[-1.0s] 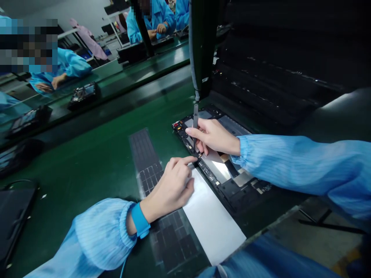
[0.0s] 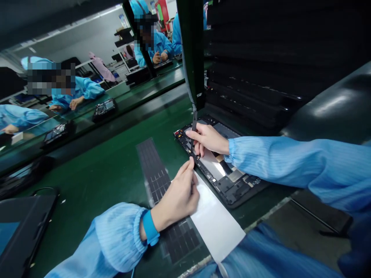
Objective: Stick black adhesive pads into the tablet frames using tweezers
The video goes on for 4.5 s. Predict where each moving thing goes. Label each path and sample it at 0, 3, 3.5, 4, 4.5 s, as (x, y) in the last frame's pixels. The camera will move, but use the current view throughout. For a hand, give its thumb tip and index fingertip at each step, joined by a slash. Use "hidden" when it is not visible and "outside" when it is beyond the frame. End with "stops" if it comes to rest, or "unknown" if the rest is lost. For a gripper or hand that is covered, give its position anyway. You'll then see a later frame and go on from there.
black tweezers: (194, 130) (173, 136) (173, 137) (174, 136) hidden
black tablet frame: (220, 161) hidden hidden hidden (71, 158)
right hand: (185, 135)/(192, 137) (177, 138)/(177, 138) (178, 138)/(177, 138) (178, 138)/(178, 138) (172, 121)/(174, 118)

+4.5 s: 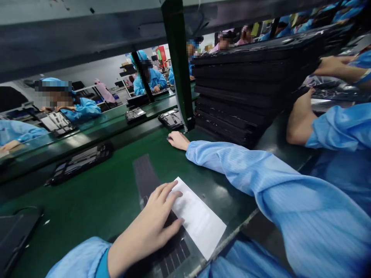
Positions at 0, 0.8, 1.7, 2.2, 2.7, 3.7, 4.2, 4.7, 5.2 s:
black tweezers: hidden hidden hidden (180, 175) (181, 162) (198, 156) (187, 177) (174, 201) (173, 170)
black tablet frame: (172, 119) (167, 120) (201, 167) stops
small black adhesive pad: hidden hidden hidden (171, 190) (174, 184) (186, 171) hidden hidden hidden
small black adhesive pad: hidden hidden hidden hidden hidden hidden hidden (166, 228) (165, 209)
left hand: (179, 214)/(182, 196) (177, 213)/(181, 202) (174, 203)/(175, 197) (176, 208)/(179, 197) (175, 207)/(179, 195) (180, 188)/(183, 187) (180, 184)/(187, 185) (168, 223)/(165, 208) (165, 218)/(164, 207)
right hand: (167, 139)/(168, 137) (158, 124)/(157, 127) (233, 169)/(235, 187) (174, 186)/(176, 183) (172, 174)/(179, 172) (186, 166)/(193, 169) unknown

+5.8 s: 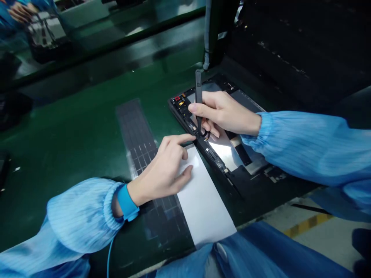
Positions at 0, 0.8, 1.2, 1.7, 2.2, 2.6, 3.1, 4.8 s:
black tweezers: (199, 102) (199, 99) (203, 95) (201, 92) (220, 73) (234, 59) (205, 94) hidden
black tablet frame: (227, 135) (227, 135) (227, 135) (227, 135) (236, 136) (181, 97) (74, 78) outside
black tablet frame: hidden hidden hidden hidden hidden (195, 14) (195, 14) (184, 22)
left hand: (189, 165)/(186, 163) (187, 164)/(190, 170) (190, 172)/(198, 180) (199, 190)/(207, 193) (212, 123)/(188, 140) (134, 58)/(116, 72) (79, 76)/(87, 78) (166, 164)/(175, 146)
right hand: (184, 108)/(195, 117) (188, 105)/(194, 113) (189, 97)/(194, 105) (192, 90)/(198, 102) (224, 88)/(229, 93) (226, 69)/(225, 93) (207, 98)/(211, 99) (177, 33)/(179, 39)

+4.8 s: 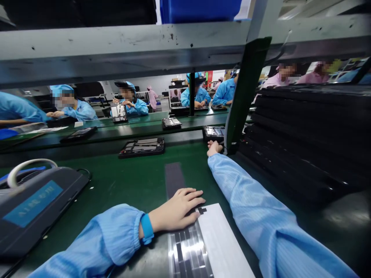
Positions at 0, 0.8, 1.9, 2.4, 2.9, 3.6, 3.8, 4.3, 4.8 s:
black tweezers: hidden (218, 165) (215, 193) (220, 189) (247, 185) (262, 192) (255, 218) (208, 232) (206, 229)
black tablet frame: (214, 134) (206, 158) (243, 201) stops
small black adhesive pad: hidden hidden (201, 208) (209, 208) (227, 200) hidden hidden hidden hidden
left hand: (199, 216)/(206, 203) (205, 225)/(211, 214) (219, 260)/(216, 230) (219, 260)/(218, 229) (217, 215)/(213, 203) (218, 220)/(226, 214) (212, 210)/(217, 204) (187, 249)/(189, 226) (189, 251)/(192, 225)
right hand: (210, 137)/(210, 138) (208, 167)/(209, 175) (207, 202)/(209, 202) (210, 196)/(216, 197) (228, 186)/(239, 194) (237, 190)/(244, 198) (225, 228)/(229, 225) (191, 252)/(197, 247) (191, 248)/(198, 248)

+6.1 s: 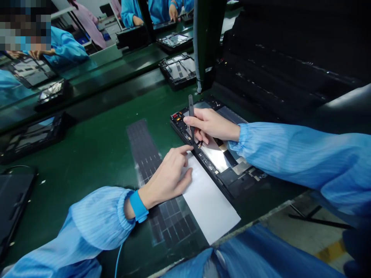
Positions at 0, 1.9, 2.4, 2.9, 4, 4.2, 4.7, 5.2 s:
black tweezers: (191, 118) hidden (229, 84) hidden hidden hidden hidden hidden
black tablet frame: (223, 148) (226, 152) (194, 126) (101, 110) (89, 106) (84, 105) (58, 129) (58, 129)
black tablet frame: (180, 69) (180, 69) (180, 69) (180, 69) (146, 80) (142, 81) (170, 106) (224, 156)
left hand: (189, 170)/(189, 171) (204, 139)/(183, 158) (159, 95)/(153, 99) (90, 110)/(93, 112) (118, 106)/(115, 104) (116, 106)/(114, 104) (111, 100)/(105, 92) (177, 179)/(178, 172)
right hand: (181, 120)/(190, 126) (216, 102)/(224, 107) (218, 87)/(220, 98) unknown

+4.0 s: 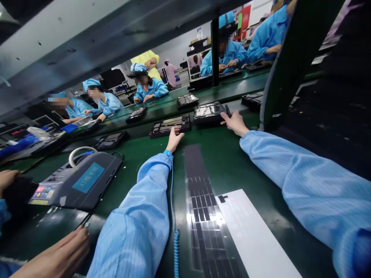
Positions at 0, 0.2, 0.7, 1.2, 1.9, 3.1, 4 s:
black tweezers: hidden hidden hidden hidden (247, 187) outside (245, 234)
black tablet frame: (170, 127) (168, 126) (162, 140) stops
black tablet frame: (210, 114) (207, 114) (235, 142) (304, 211) stops
small black adhesive pad: hidden hidden hidden (227, 197) (232, 206) hidden hidden
left hand: (182, 129)/(180, 126) (181, 128)/(180, 126) (183, 125)/(182, 119) (226, 210)/(228, 203) (223, 201)/(222, 207) (257, 224)/(266, 232) (220, 249)/(217, 226)

